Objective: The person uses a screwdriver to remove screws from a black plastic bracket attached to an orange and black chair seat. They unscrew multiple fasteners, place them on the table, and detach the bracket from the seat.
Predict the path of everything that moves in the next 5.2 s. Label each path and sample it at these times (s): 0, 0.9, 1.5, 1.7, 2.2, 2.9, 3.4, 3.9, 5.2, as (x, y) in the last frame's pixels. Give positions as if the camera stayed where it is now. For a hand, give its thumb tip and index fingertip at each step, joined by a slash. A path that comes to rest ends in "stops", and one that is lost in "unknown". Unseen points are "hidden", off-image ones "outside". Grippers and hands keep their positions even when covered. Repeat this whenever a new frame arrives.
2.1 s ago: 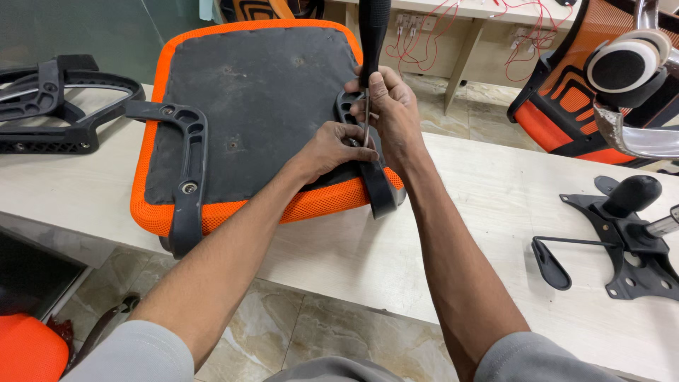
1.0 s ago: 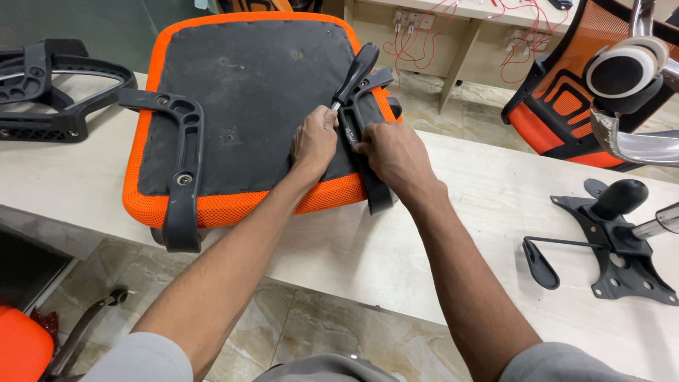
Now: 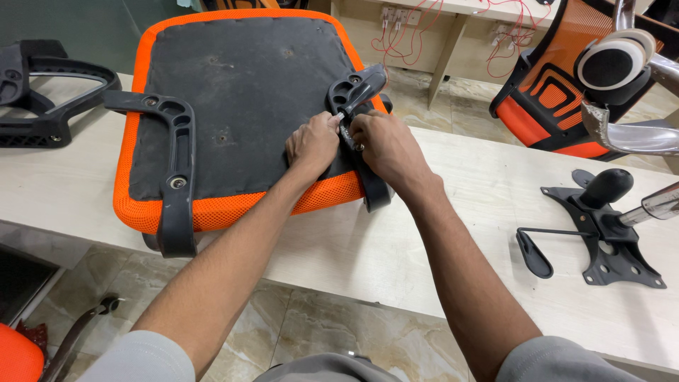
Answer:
black-handled screwdriver: (355, 98) (356, 98) (354, 77) (369, 70) (473, 159) (472, 180) (489, 143) (436, 47) (374, 24)
small dark metal screw: (359, 146) hidden hidden (427, 206) (448, 215) hidden hidden hidden hidden
left hand: (337, 117)/(333, 136) (336, 120)/(333, 138) (333, 107)/(335, 127) (357, 98)/(362, 120) (443, 185)/(433, 194) (445, 206)/(435, 214) (464, 177)/(454, 195) (424, 69)/(423, 93) (345, 64)/(354, 62)
right hand: (363, 138)/(348, 134) (386, 131)/(385, 134) (420, 158)/(413, 140) (438, 197)/(431, 185) (456, 218)/(455, 207) (427, 219)/(431, 212) (449, 201)/(455, 187) (452, 18)/(435, 28) (368, 7)/(378, 2)

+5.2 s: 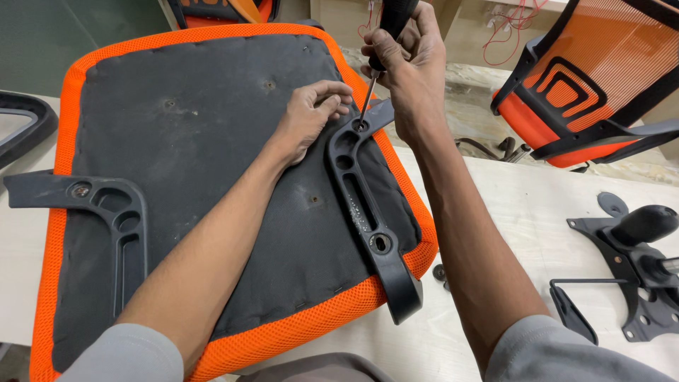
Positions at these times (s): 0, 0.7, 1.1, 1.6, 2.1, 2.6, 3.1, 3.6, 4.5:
black-handled screwdriver: (382, 51) (383, 48) (381, 50) (375, 48) (393, 14) (362, 29) (359, 23) (362, 33) (370, 14)
left hand: (339, 96)/(351, 91) (349, 105)/(361, 95) (363, 115)/(373, 98) (368, 115)/(372, 107) (364, 114)/(367, 105) (366, 115)/(368, 111) (364, 120)/(365, 112) (361, 121)/(364, 113) (352, 121)/(354, 119)
right hand: (373, 28)/(388, 16) (373, 30)/(387, 14) (371, 38)/(384, 17) (365, 35)/(374, 13) outside/(375, 8) outside/(357, 15) (373, 16)/(355, 47) (379, 27)/(357, 53) (368, 29)/(354, 63)

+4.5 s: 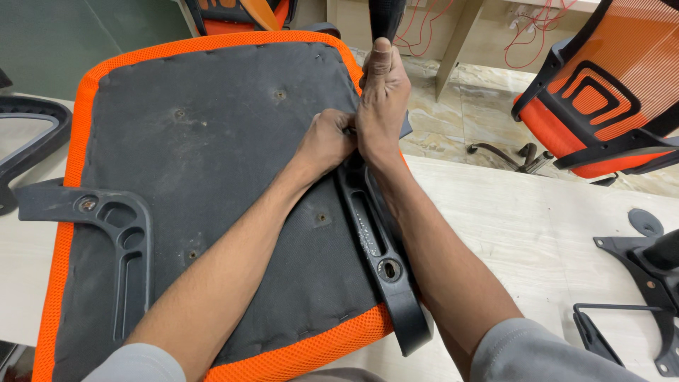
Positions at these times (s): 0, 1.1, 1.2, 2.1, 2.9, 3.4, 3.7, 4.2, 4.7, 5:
black-handled screwdriver: (383, 28) (361, 28) (377, 27) (390, 49) (380, 32) (390, 40) (391, 40) (382, 47) (394, 47) (378, 54)
left hand: (362, 134)/(364, 131) (372, 128)/(372, 119) (365, 129)/(368, 126) (378, 131)/(381, 126) (366, 127)/(375, 126) (360, 130)/(363, 138) (363, 128)/(365, 138) (368, 126)/(379, 122) (373, 129)/(381, 120) (374, 131)/(381, 125)
right hand: (381, 44)/(366, 76) (369, 35)/(348, 53) (377, 39)/(356, 53) (402, 43)/(376, 53) (387, 39)/(369, 68) (379, 46)/(374, 52) (378, 47)/(372, 55) (391, 47)/(374, 74) (404, 47)/(380, 69) (394, 45)/(369, 63)

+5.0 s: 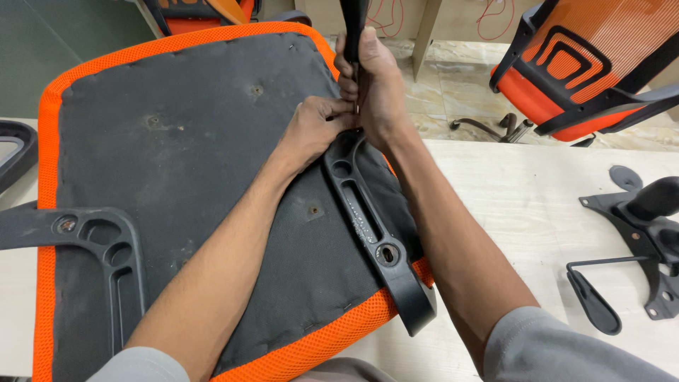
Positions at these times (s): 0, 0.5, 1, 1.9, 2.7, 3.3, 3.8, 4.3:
black-handled screwdriver: (353, 38) (358, 42) (361, 55) (381, 61) (365, 67) (345, 67) (363, 48) (345, 52)
left hand: (357, 119)/(363, 113) (350, 119)/(357, 119) (364, 124)/(368, 112) (344, 99)/(349, 98) (355, 103)/(360, 95) (355, 119)/(362, 114) (352, 119)/(358, 117) (361, 122)/(362, 115)
right hand: (370, 26)/(345, 48) (367, 34)/(350, 54) (374, 19)/(356, 40) (400, 23)/(386, 39) (374, 32)/(358, 43) (356, 32)/(343, 58) (353, 24)/(346, 51) (345, 26)/(333, 44)

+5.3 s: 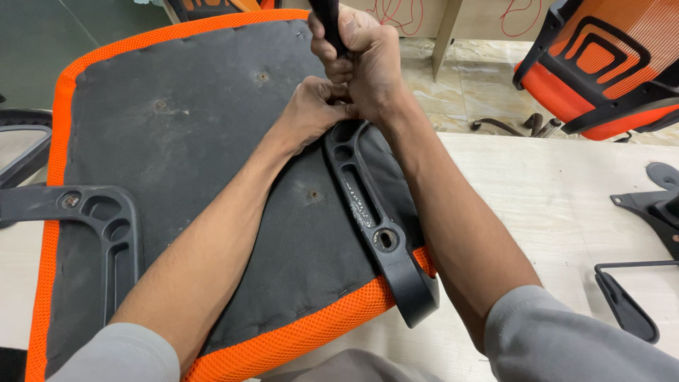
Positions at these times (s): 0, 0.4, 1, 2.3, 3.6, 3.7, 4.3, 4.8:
black-handled screwdriver: (332, 32) (364, 13) (364, 11) (353, 19) (363, 21) (359, 21) (348, 31) (342, 19)
left hand: (362, 113)/(360, 106) (355, 106)/(362, 96) (361, 101)/(364, 95) (354, 101)/(356, 105) (353, 102)/(363, 92) (350, 101)/(358, 101) (360, 109)/(360, 101) (351, 107)/(355, 102)
right hand: (335, 7)/(320, 30) outside/(337, 11) outside/(342, 17) (350, 3)/(345, 25) (345, 1)/(344, 9) (333, 7)/(340, 10) outside/(334, 20) outside/(328, 19)

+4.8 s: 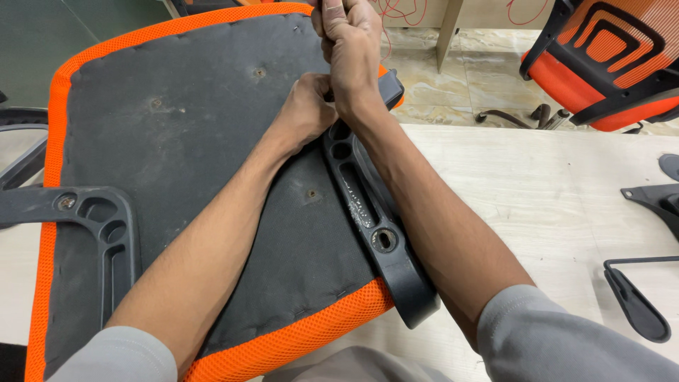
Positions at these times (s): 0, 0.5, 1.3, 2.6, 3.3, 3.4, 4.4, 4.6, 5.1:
black-handled screwdriver: (331, 15) (343, 15) (347, 14) (330, 16) (339, 25) (347, 36) (363, 13) (329, 18) (338, 12)
left hand: (345, 104)/(350, 99) (346, 103)/(346, 106) (350, 100)/(350, 107) (347, 101)/(358, 96) (357, 106)/(359, 102) (356, 104)/(360, 101) (349, 100)/(358, 95) (347, 104)/(351, 104) (331, 103)/(336, 106)
right hand: outside/(318, 15) (329, 4)/(322, 26) outside/(325, 18) outside/(324, 23) (342, 0)/(327, 20) outside/(333, 14) outside/(340, 19) outside/(316, 20) outside/(320, 18)

